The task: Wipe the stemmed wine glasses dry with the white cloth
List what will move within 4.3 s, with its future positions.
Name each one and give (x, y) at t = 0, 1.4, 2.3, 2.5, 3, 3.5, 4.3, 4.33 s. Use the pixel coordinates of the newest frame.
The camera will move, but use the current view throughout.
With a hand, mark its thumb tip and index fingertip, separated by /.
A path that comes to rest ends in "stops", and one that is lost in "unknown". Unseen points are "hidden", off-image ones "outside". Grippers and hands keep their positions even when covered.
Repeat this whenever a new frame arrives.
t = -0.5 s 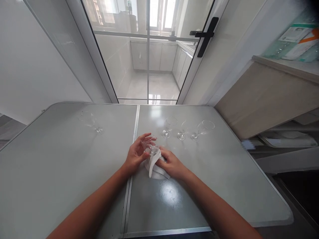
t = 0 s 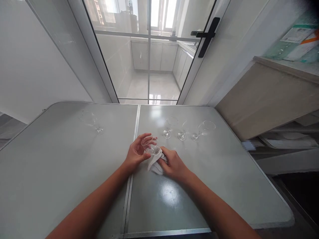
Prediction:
white cloth: (156, 161) (166, 152) (164, 155) (167, 155) (179, 146) (177, 146) (161, 179) (159, 177)
clear stemmed wine glass: (150, 147) (153, 152) (154, 152) (156, 152) (169, 140) (172, 138) (175, 140) (175, 140)
clear stemmed wine glass: (94, 123) (94, 123) (94, 123) (94, 123) (94, 123) (93, 124) (115, 132) (120, 129)
left hand: (151, 155)/(150, 135) (157, 163)/(153, 143) (158, 163)/(154, 141) (156, 165)/(153, 139) (98, 128)/(75, 131) (104, 128)/(92, 125) (121, 130)/(119, 133) (126, 132)/(123, 135)
right hand: (156, 158)/(157, 159) (163, 147)/(163, 145) (159, 156)/(157, 152) (164, 154)/(162, 154) (174, 143)/(173, 143) (173, 145)/(172, 142) (157, 169)/(154, 163) (157, 172)/(155, 162)

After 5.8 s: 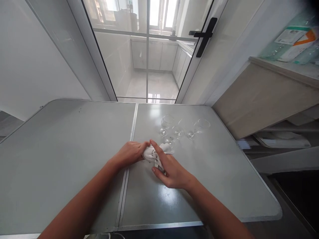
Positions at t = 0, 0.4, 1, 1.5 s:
white cloth: (156, 155) (160, 151) (165, 141) (164, 142)
clear stemmed wine glass: (149, 153) (151, 154) (155, 148) (154, 150)
left hand: (145, 152)/(147, 149) (152, 159)/(149, 150) (155, 158)/(153, 145) (153, 159)/(152, 146)
right hand: (154, 171)/(150, 143) (157, 166)/(152, 150) (161, 154)/(154, 142) (161, 160)/(154, 148)

